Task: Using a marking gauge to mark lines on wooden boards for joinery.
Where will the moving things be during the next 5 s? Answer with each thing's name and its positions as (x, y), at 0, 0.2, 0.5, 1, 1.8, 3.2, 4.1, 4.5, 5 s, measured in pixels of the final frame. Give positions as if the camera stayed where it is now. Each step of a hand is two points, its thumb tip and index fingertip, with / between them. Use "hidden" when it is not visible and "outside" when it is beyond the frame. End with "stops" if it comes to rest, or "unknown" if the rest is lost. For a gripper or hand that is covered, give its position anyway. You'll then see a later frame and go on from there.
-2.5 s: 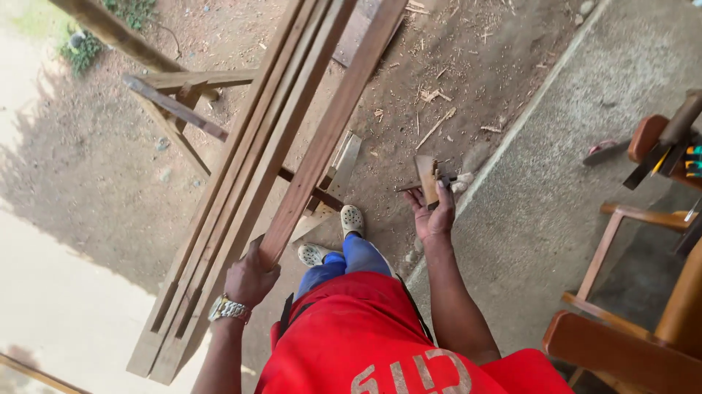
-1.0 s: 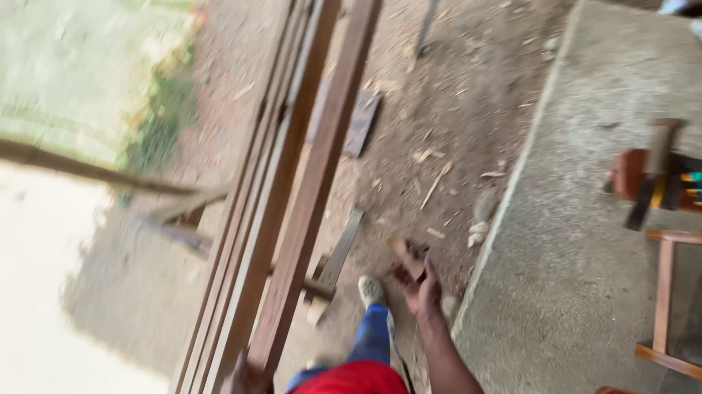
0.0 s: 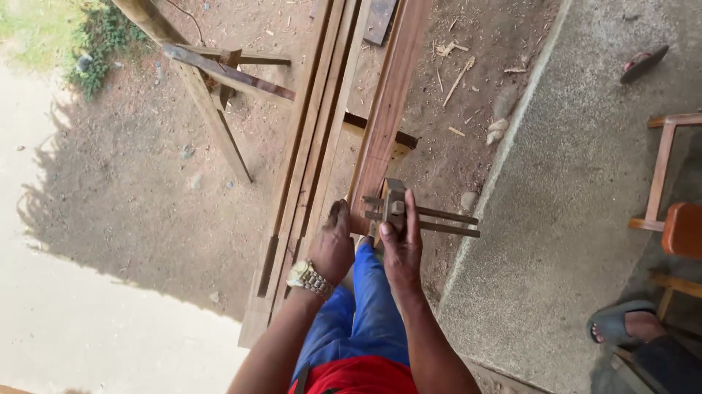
wooden marking gauge: (395, 208) (392, 208) (389, 218) (385, 217) (397, 177) (382, 223) (390, 203) (395, 183) (405, 143)
left hand: (354, 237)/(341, 198) (340, 232)/(341, 207) (350, 239)/(346, 199) (354, 230)/(346, 191) stops
right hand: (388, 223)/(411, 193) (379, 224)/(401, 195) (377, 234)/(391, 209) (369, 234)/(384, 213) (379, 189)/(396, 170) (365, 238)/(379, 219) (367, 230)/(386, 207) (373, 203)/(393, 184) (382, 164)/(403, 143)

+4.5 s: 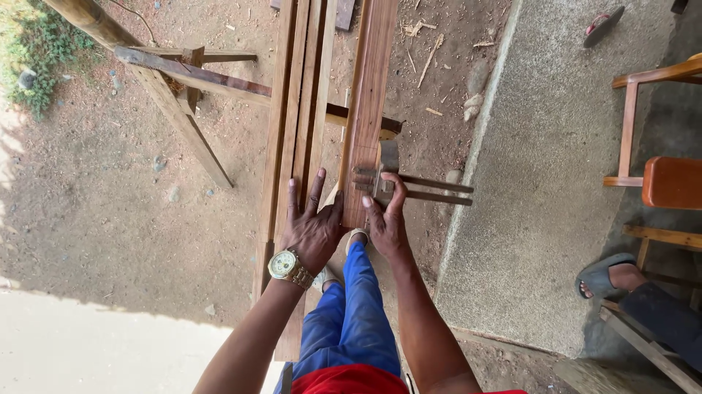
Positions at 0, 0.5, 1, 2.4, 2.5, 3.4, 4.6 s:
wooden marking gauge: (388, 173) (394, 130) (382, 201) (389, 148) (393, 142) (545, 159) outside
long reddish wooden board: (369, 109) (368, 107) (365, 107) (364, 96) (364, 88) outside outside
right hand: (368, 196)/(386, 174) (372, 155)/(391, 130) (362, 226)/(378, 203) (372, 170)/(385, 144) (379, 161)/(397, 132) (536, 165)/(539, 145) outside

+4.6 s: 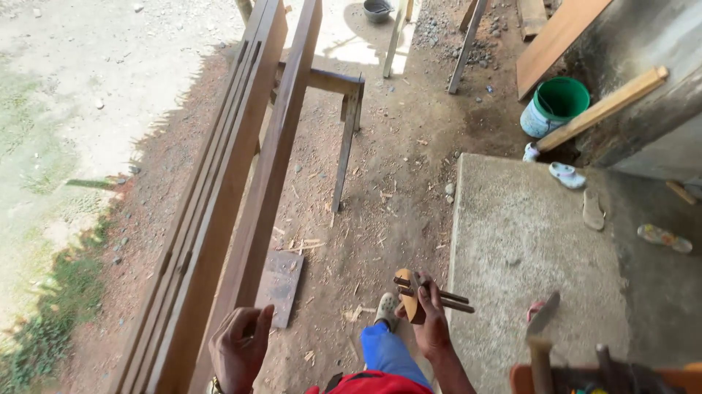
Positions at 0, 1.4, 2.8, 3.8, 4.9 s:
wooden marking gauge: (411, 294) (404, 73) (359, 6) stops
long reddish wooden board: (267, 181) (296, 51) (337, 14) stops
left hand: (266, 311)/(259, 320) (311, 69)/(286, 57) (347, 40)/(330, 23) (341, 44)/(328, 26) (342, 45)/(328, 26)
right hand: (424, 289)/(421, 273) (425, 58)/(412, 63) (353, 9)/(361, 1) (351, 8)/(358, 2) (348, 10)/(355, 5)

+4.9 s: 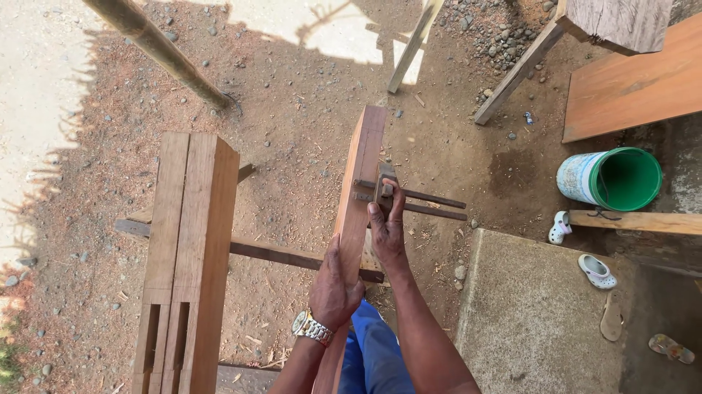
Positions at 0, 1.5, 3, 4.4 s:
wooden marking gauge: (387, 189) (399, 126) (389, 173) (419, 213)
long reddish wooden board: (350, 243) (353, 233) (351, 242) (330, 354)
left hand: (358, 281)/(331, 233) (362, 281)/(333, 231) (359, 277)/(333, 229) outside
right hand: (372, 203)/(386, 180) (380, 147)/(398, 125) (373, 187)/(387, 167) (419, 223)/(430, 195)

